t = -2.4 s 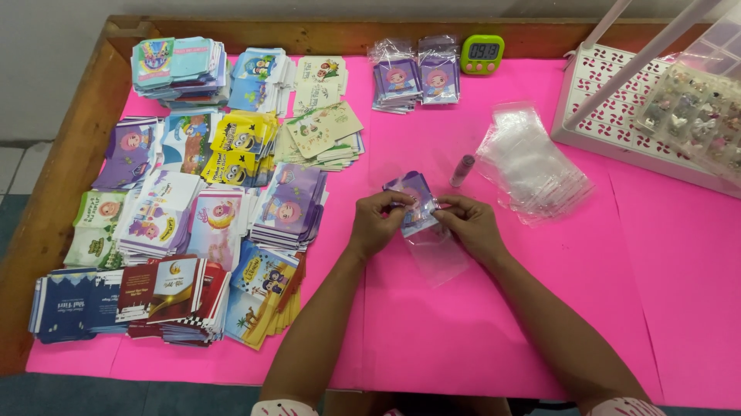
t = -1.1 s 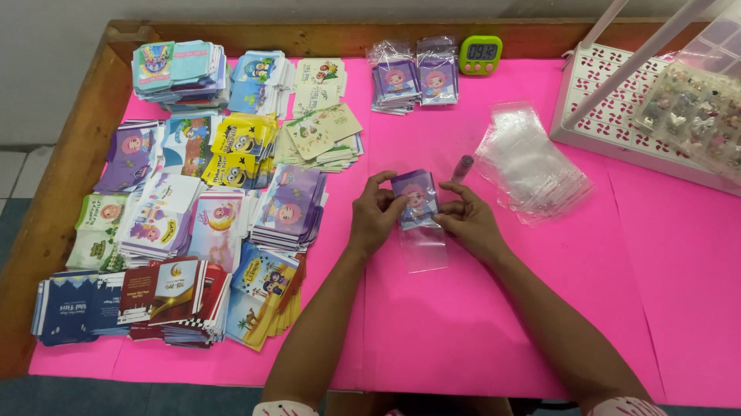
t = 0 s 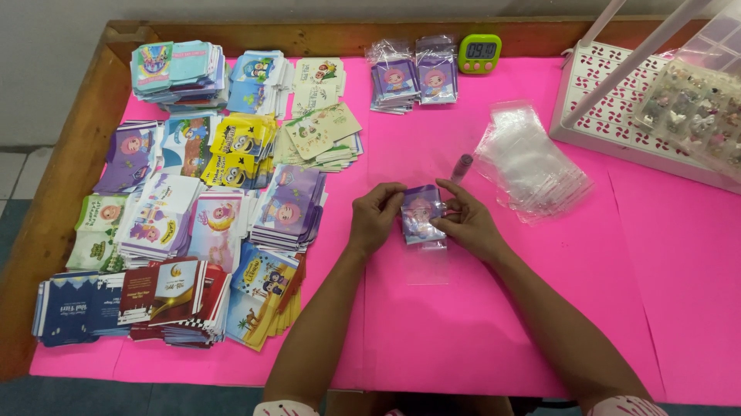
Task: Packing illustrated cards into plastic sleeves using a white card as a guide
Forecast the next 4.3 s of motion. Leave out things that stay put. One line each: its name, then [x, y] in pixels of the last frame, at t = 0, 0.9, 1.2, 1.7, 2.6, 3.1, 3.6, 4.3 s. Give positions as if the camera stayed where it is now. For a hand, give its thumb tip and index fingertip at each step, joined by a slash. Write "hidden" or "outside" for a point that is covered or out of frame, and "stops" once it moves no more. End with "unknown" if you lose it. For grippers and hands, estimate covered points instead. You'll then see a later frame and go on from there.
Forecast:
bunch of folded purple illustrated envelopes: [421, 215] [425, 224] stops
clear plastic sleeve: [425, 244] [426, 244] [424, 241] [422, 233] [418, 227] [421, 225] stops
left hand: [399, 196]/[405, 189] [414, 206]/[414, 196] [416, 206]/[414, 197] [411, 200]/[409, 205] [412, 200]/[412, 204] [418, 214]/[417, 203] [417, 213]/[415, 201] [413, 206]/[408, 207]
right hand: [433, 225]/[438, 180] [428, 224]/[430, 193] [430, 222]/[432, 200] [432, 226]/[435, 190] [430, 233]/[433, 190] [432, 227]/[435, 186] [430, 229]/[433, 186] [428, 229]/[427, 194]

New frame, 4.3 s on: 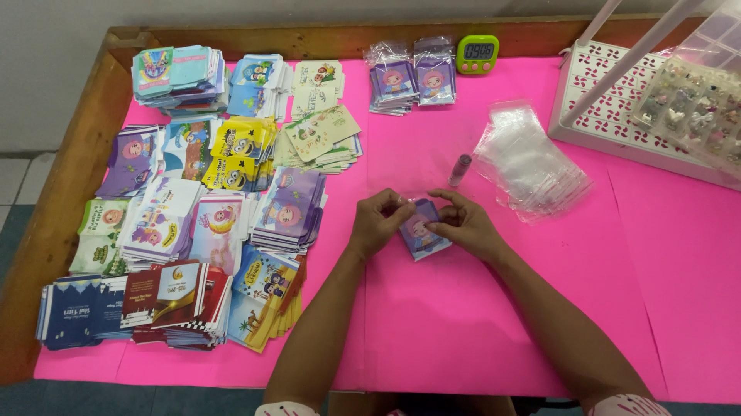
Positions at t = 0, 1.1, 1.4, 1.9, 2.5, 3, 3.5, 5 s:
bunch of folded purple illustrated envelopes: [423, 229] [422, 211] [423, 192] [411, 179] [383, 116] [389, 76] [398, 80] [393, 86]
clear plastic sleeve: [419, 221] [420, 203] [424, 184] [411, 169] [381, 107] [388, 64] [397, 71] [391, 77]
left hand: [413, 207]/[408, 208] [409, 208]/[387, 165] [408, 209]/[394, 166] [394, 193]/[390, 183] [368, 139]/[378, 126] [376, 98]/[383, 83] [380, 91]/[382, 81] [300, 194]/[303, 193]
right hand: [428, 230]/[427, 195] [436, 212]/[434, 205] [436, 210]/[437, 202] [437, 212]/[437, 198] [437, 211]/[432, 204] [436, 210]/[431, 204] [438, 210]/[432, 205] [440, 189]/[467, 166]

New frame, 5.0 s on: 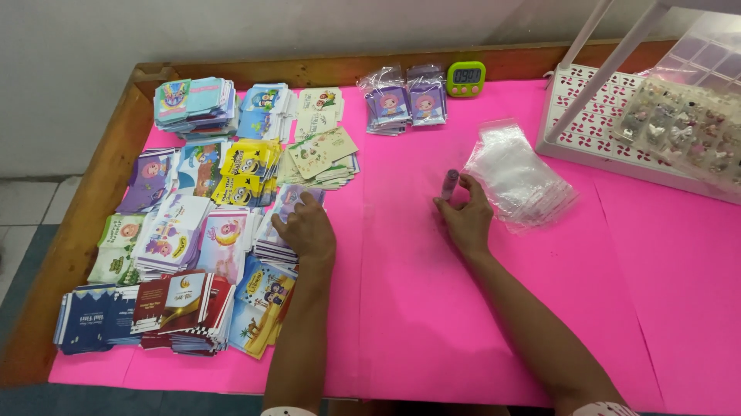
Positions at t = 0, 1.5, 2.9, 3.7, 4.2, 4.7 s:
purple glue stick: [449, 185] [446, 185] [445, 197] [437, 198] [436, 206] [437, 214]
purple illustrated card with white back: [289, 211] [401, 208] [410, 209] stops
left hand: [305, 206]/[308, 204] [375, 195]/[367, 168] [416, 220]/[410, 187] [417, 220]/[411, 199] stops
right hand: [436, 200]/[462, 178] [450, 196]/[455, 181] [443, 199]/[456, 183] [437, 205]/[441, 178] [438, 213]/[439, 187] [436, 220]/[438, 196]

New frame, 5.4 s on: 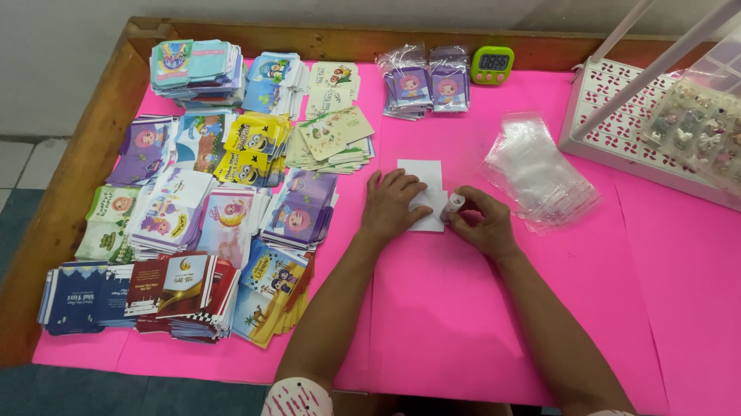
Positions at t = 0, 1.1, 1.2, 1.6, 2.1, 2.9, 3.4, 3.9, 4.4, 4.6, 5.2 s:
purple glue stick: [453, 207] [417, 219] [414, 219] [410, 219] [411, 219] [432, 219] [441, 220] [451, 217] [469, 223] [467, 211] [482, 193]
left hand: [430, 208]/[424, 187] [409, 197]/[419, 177] stops
right hand: [445, 215]/[452, 191] [420, 227]/[424, 205] [418, 227]/[420, 206] [410, 228]/[408, 205] [415, 227]/[411, 204] [435, 227]/[433, 203] [442, 227]/[441, 204] [450, 225]/[451, 201] [474, 232]/[462, 208] [474, 220]/[466, 201] [479, 202]/[482, 179]

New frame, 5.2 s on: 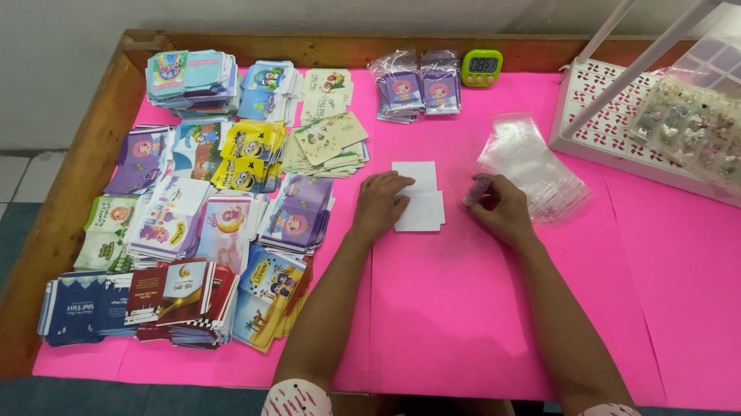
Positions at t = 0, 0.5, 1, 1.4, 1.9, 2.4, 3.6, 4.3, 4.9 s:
left hand: [403, 198]/[412, 182] [408, 199]/[413, 183] [412, 201]/[421, 187] [419, 203]/[430, 207] [418, 203]/[435, 205] [417, 202]/[434, 196] [431, 223]/[433, 207] [430, 221]/[433, 200] [421, 229]/[420, 179]
right hand: [473, 201]/[475, 179] [466, 214]/[486, 203] [454, 215]/[453, 209] [454, 214]/[450, 205] [448, 220]/[442, 214] [440, 234]/[442, 231] [441, 225]/[436, 223] stops

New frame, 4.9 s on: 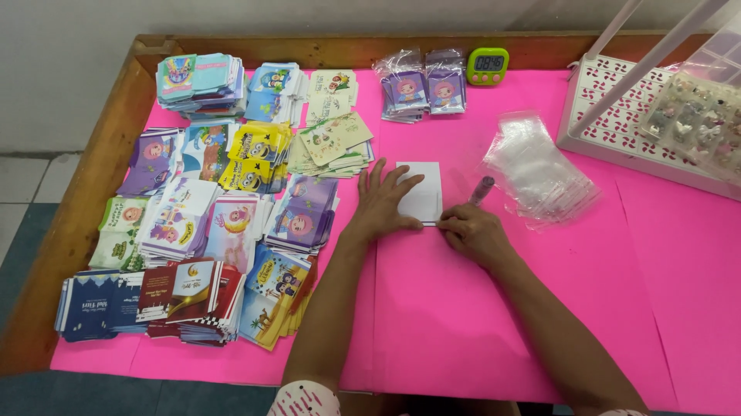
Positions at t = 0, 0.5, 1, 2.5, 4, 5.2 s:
purple illustrated card with white back: [419, 194] [418, 193] [418, 194] [420, 196] [419, 209] [428, 208]
left hand: [424, 229]/[423, 179] [406, 229]/[408, 183] [405, 211]/[404, 174] [401, 199]/[407, 165] [409, 198]/[412, 190] [433, 209]/[434, 194]

